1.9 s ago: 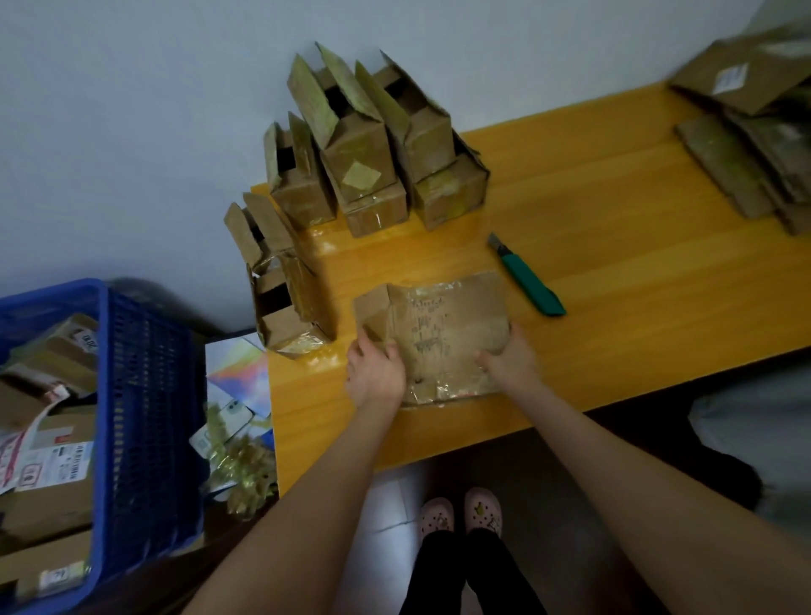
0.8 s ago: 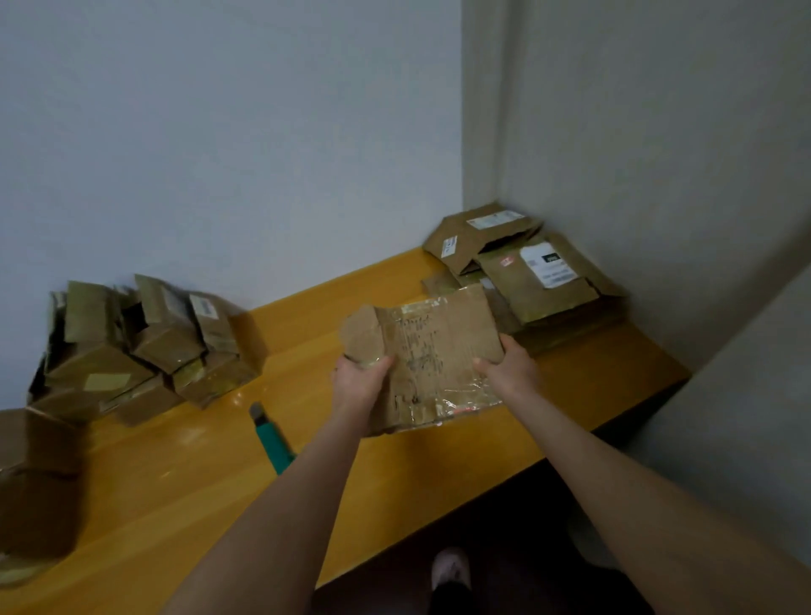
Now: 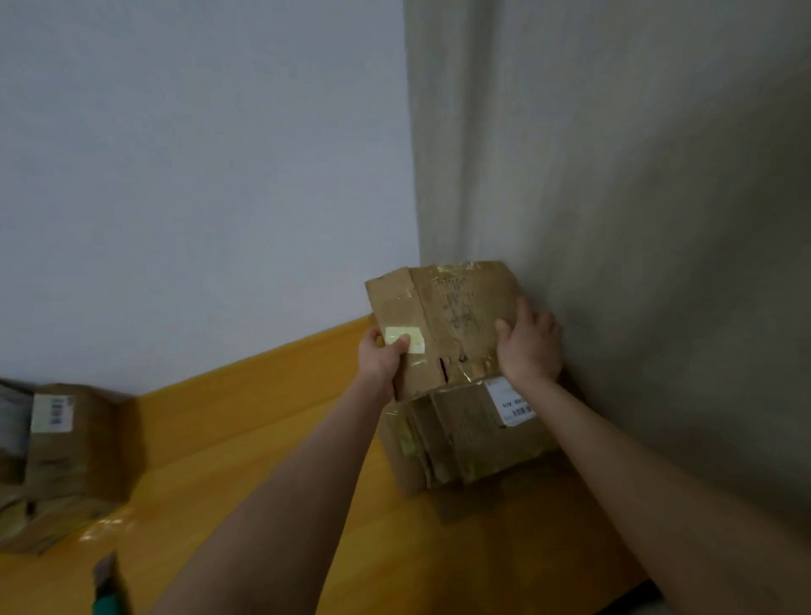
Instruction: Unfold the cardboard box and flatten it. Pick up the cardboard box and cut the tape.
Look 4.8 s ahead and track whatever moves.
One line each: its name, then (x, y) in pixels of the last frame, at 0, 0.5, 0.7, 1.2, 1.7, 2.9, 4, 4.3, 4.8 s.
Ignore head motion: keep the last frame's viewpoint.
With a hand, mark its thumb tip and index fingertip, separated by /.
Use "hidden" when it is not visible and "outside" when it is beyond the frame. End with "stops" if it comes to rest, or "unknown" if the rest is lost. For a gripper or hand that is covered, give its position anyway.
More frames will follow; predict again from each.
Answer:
flattened cardboard box with handwriting: (446, 323) (478, 330) (485, 329) (461, 329) stops
left hand: (407, 339)/(395, 332) (436, 363)/(412, 345) (385, 389)/(353, 343) (199, 541)/(154, 485) outside outside outside outside outside
right hand: (501, 318)/(523, 296) (479, 349)/(491, 331) (434, 350)/(445, 314) (243, 494)/(256, 433) outside outside outside outside outside

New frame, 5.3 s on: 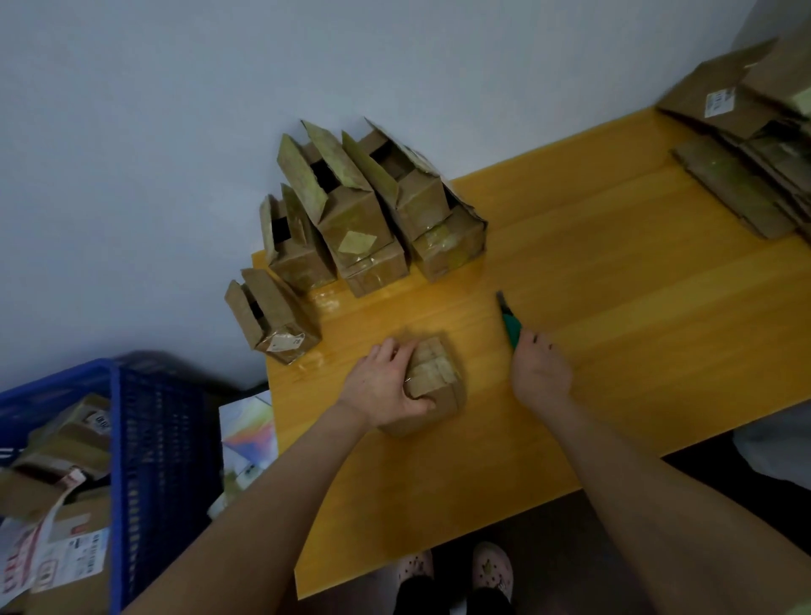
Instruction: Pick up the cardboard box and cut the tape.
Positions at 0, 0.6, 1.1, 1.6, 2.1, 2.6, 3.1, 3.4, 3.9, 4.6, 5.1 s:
small cardboard box with red-stamped label: (422, 384) (379, 393) (374, 399) (376, 401) (377, 402) (376, 403) (375, 427) (360, 409) (355, 388) (373, 383) (362, 350)
green utility knife: (513, 332) (437, 383) (459, 415) (462, 423) (455, 435) (482, 439) (435, 405) (428, 385) (413, 395) (410, 374) (418, 391)
left hand: (432, 403)/(416, 337) (398, 415)/(386, 341) (392, 415)/(391, 346) (394, 417)/(390, 348) (394, 417)/(389, 346) (401, 411)/(380, 344) (388, 395)/(380, 385) (376, 387)/(370, 380) (374, 365)/(364, 364) (395, 359)/(379, 367) (379, 329)/(364, 339)
right hand: (527, 356)/(530, 336) (427, 376)/(429, 376) (442, 408)/(449, 379) (442, 419)/(439, 387) (443, 434)/(443, 413) (464, 426)/(471, 420) (414, 400)/(437, 388) (408, 374)/(425, 368) (406, 398)/(410, 344) (424, 395)/(422, 342) (430, 406)/(424, 356)

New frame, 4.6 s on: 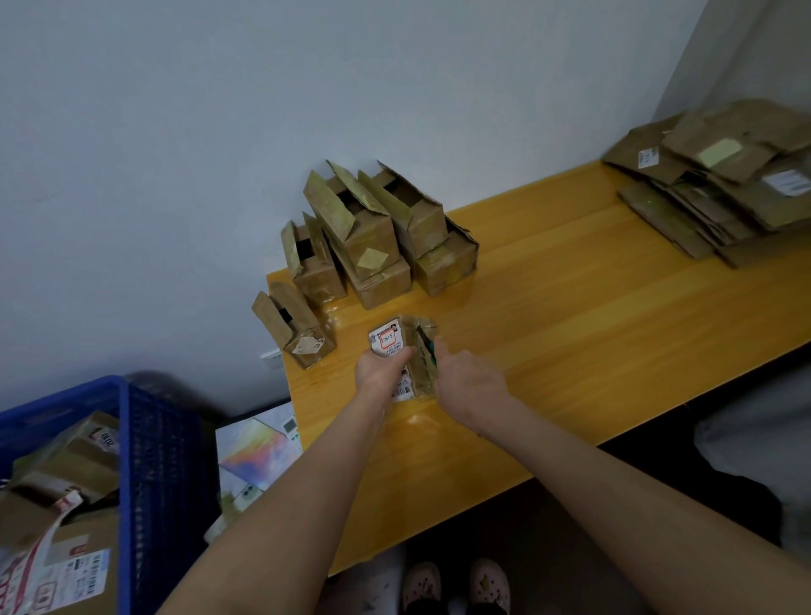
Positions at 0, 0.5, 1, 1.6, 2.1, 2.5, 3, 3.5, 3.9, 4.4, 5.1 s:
small cardboard box with red-stamped label: (405, 358) (395, 331) (415, 336) (408, 375) (403, 360) (401, 364) (403, 369) (405, 367) (404, 368) (402, 375) (402, 381)
green utility knife: (432, 354) (450, 365) (475, 352) (447, 368) (458, 357) (465, 369) (468, 369) (484, 370) (461, 342) (501, 396) (501, 396)
left hand: (413, 349)/(400, 357) (399, 325)/(386, 335) (416, 335)/(367, 325) (402, 404)/(360, 341) (399, 384)/(393, 328) (396, 382)/(390, 328) (401, 384)/(399, 332) (410, 377)/(396, 329) (410, 367)/(390, 326) (386, 365)/(375, 346) (371, 365)/(376, 380)
right hand: (444, 371)/(439, 330) (450, 378)/(442, 341) (453, 346)/(458, 340) (447, 359)/(448, 346) (448, 358)/(449, 349) (452, 379)/(451, 353) (457, 383)/(449, 358) (471, 380)/(468, 359) (478, 375)/(479, 346) (408, 371)/(407, 382) (427, 380)/(425, 382)

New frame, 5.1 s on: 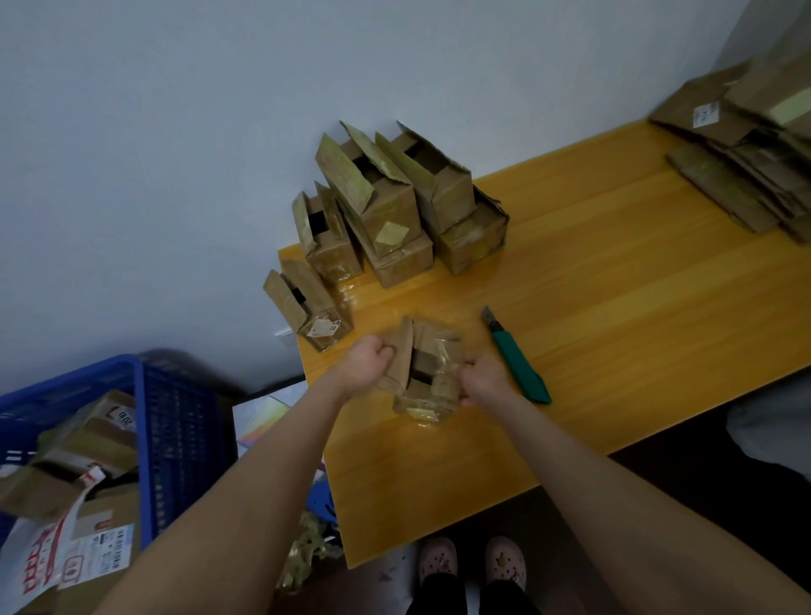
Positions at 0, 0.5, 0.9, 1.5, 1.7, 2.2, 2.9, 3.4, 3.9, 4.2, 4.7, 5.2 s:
small cardboard box with red-stamped label: (424, 369) (449, 364) (459, 336) (461, 284) (444, 281) (467, 264) (485, 292) (469, 281) (477, 302) (482, 262) (485, 307) (490, 303)
left hand: (392, 352)/(397, 368) (418, 345)/(424, 352) (417, 307)/(425, 321) (416, 285)/(362, 261) (444, 285)/(397, 286) (388, 286)/(404, 269) (446, 307)/(413, 278) (443, 320)/(410, 260) (433, 355)/(421, 263) (442, 278)/(405, 274) (481, 293)/(425, 236) (454, 302)/(436, 311)
right hand: (452, 367)/(450, 370) (457, 356)/(476, 369) (503, 329)/(512, 286) (522, 276)/(515, 289) (508, 278)/(501, 290) (535, 286)/(526, 270) (508, 306)/(510, 273) (555, 253)/(518, 280) (547, 290)/(535, 292) (555, 280)/(538, 284) (539, 281)/(526, 290) (537, 274)/(529, 260)

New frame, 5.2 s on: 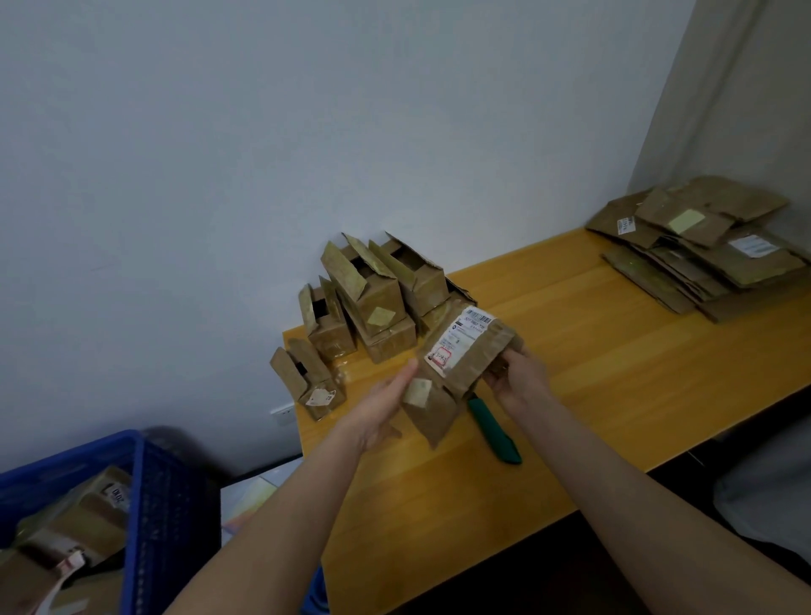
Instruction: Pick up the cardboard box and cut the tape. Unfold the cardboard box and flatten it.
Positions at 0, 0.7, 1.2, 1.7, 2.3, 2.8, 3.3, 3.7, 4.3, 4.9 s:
small cardboard box with red-stamped label: (456, 368) (412, 446) (404, 461) (403, 471) (400, 465) (412, 458) (519, 389) (635, 356) (677, 259) (656, 200)
left hand: (427, 366)/(415, 377) (378, 443)/(347, 416) (413, 447)/(397, 426) (410, 451)/(393, 427) (404, 454)/(391, 437) (375, 435)/(345, 418) (475, 369)/(471, 368) (613, 333)/(596, 332) (663, 226)/(651, 229) (659, 184)/(635, 171)
right hand: (490, 345)/(483, 334) (451, 439)/(449, 412) (410, 428)/(409, 395) (402, 429)/(404, 406) (406, 439)/(409, 416) (434, 438)/(451, 420) (573, 371)/(574, 363) (735, 339)/(721, 325) (765, 218)/(767, 204) (727, 163)/(726, 146)

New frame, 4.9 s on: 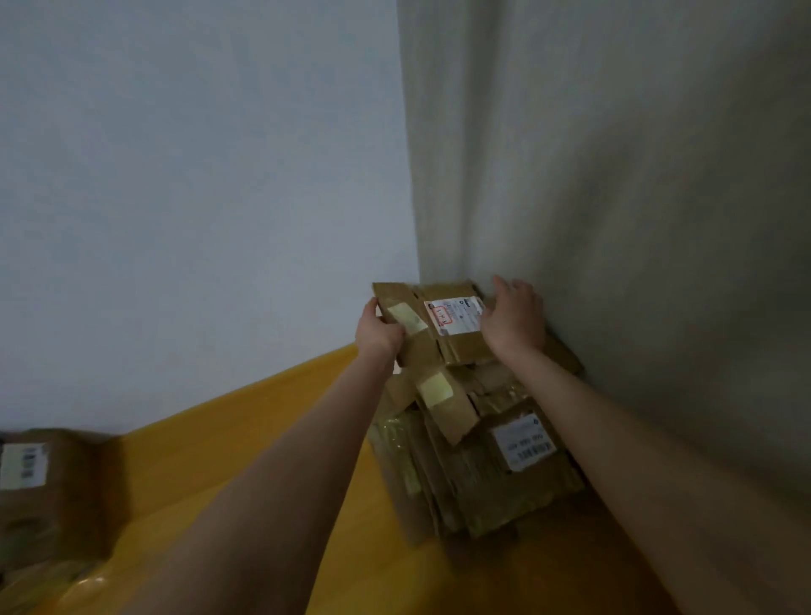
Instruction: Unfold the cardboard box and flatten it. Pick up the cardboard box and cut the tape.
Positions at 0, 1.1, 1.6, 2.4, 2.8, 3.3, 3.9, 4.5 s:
small cardboard box with red-stamped label: (437, 322) (450, 299) stops
left hand: (396, 331)/(375, 300) (274, 467)/(262, 416) outside outside outside outside outside outside
right hand: (490, 306)/(496, 274) (318, 439)/(335, 392) outside outside outside outside outside outside

